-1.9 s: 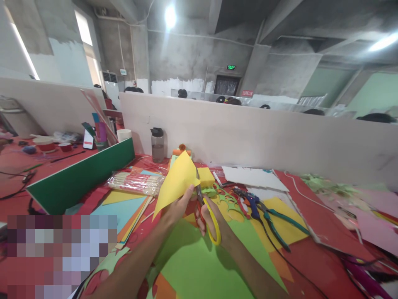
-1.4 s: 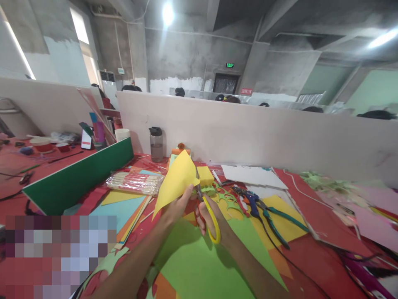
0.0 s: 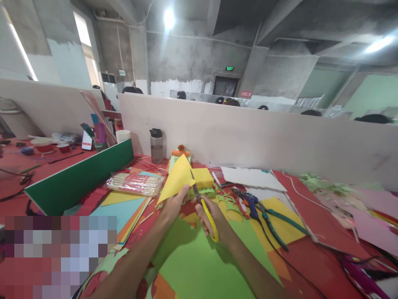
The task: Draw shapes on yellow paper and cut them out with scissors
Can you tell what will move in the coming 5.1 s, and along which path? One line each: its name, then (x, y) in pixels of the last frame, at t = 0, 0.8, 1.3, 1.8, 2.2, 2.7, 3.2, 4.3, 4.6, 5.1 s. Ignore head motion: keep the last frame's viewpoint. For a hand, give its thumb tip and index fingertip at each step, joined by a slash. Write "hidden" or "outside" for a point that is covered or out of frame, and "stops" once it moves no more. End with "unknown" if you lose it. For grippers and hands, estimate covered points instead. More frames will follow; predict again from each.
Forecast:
yellow paper sheet: (178, 179) (180, 180) (179, 177) (179, 178) (186, 178) (184, 178) (184, 179) (184, 176) stops
left hand: (190, 183)/(184, 200) (191, 187)/(186, 202) (191, 188)/(187, 202) (190, 187)/(185, 201) (192, 184)/(188, 190) (190, 183)/(186, 184) (190, 182)/(187, 184) (190, 185)/(190, 180) (191, 184)/(192, 177) (191, 184)/(191, 177)
right hand: (194, 205)/(193, 205) (194, 204)/(195, 206) (195, 206)/(194, 204) (197, 206)/(197, 206) (199, 207)/(200, 207) (203, 208)/(199, 208) (202, 207)/(198, 206) (199, 209)/(198, 208) stops

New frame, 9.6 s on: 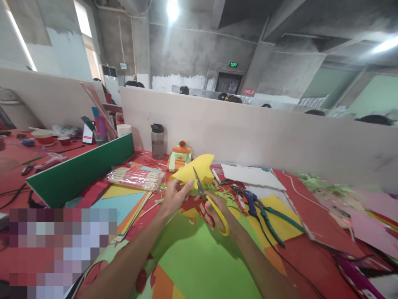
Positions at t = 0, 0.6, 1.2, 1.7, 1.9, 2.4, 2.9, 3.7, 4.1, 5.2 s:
left hand: (195, 182)/(192, 184) (194, 181)/(192, 186) (191, 179)/(191, 186) (193, 181)/(191, 189) (194, 182)/(190, 191) (195, 183)/(190, 193) (194, 183)/(189, 194) (194, 183)/(190, 197) (195, 184)/(194, 185) (184, 175)/(186, 171)
right hand: (205, 201)/(196, 201) (202, 200)/(196, 201) (199, 201)/(196, 202) (204, 204)/(200, 204) (203, 203)/(200, 204) (204, 206)/(198, 203) (206, 204)/(198, 202) (203, 203)/(200, 204) (205, 202)/(201, 203) (211, 215)/(214, 201)

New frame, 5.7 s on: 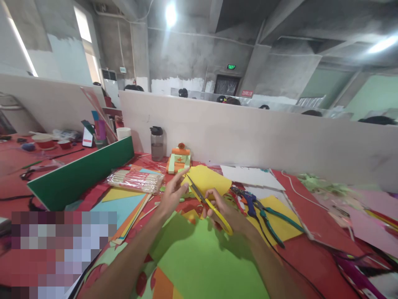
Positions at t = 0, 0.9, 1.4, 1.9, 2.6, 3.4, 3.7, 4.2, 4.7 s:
left hand: (190, 182)/(190, 170) (187, 178)/(186, 185) (188, 179)/(187, 187) (188, 179)/(187, 187) (188, 178)/(187, 186) (186, 176)/(184, 182) (186, 177)/(184, 183) (187, 178)/(185, 184) (192, 181)/(187, 187)

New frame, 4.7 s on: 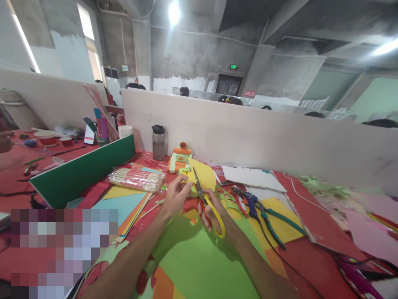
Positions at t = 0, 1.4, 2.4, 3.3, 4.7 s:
yellow and red scissors: (206, 203) (206, 202) (205, 202) (215, 208) (211, 192)
yellow paper sheet: (201, 175) (203, 178) (204, 178) (196, 178) (207, 229)
left hand: (194, 181)/(189, 186) (193, 182)/(188, 186) (194, 181)/(188, 186) (183, 177)/(182, 181) (197, 194)/(199, 186)
right hand: (206, 205)/(197, 195) (205, 206)/(197, 197) (200, 204)/(196, 197) (217, 212)/(204, 200) (207, 201)/(207, 188)

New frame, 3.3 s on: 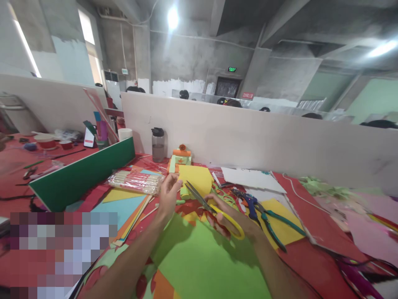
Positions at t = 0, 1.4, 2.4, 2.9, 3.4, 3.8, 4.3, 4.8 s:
yellow and red scissors: (215, 210) (211, 194) (214, 194) (232, 213) (226, 216) (218, 212) (212, 209) (210, 211)
yellow paper sheet: (195, 180) (207, 232) (206, 230) (202, 230) (199, 228) (199, 228) stops
left hand: (183, 179)/(181, 183) (197, 196)/(199, 188) (196, 190)/(195, 195) (192, 188)/(191, 194) stops
right hand: (216, 214)/(203, 202) (206, 203)/(206, 190) (207, 197)/(210, 185) (229, 211)/(218, 213) (219, 215)/(215, 220) (212, 212)/(207, 214) (205, 208)/(201, 210) (204, 203)/(199, 210)

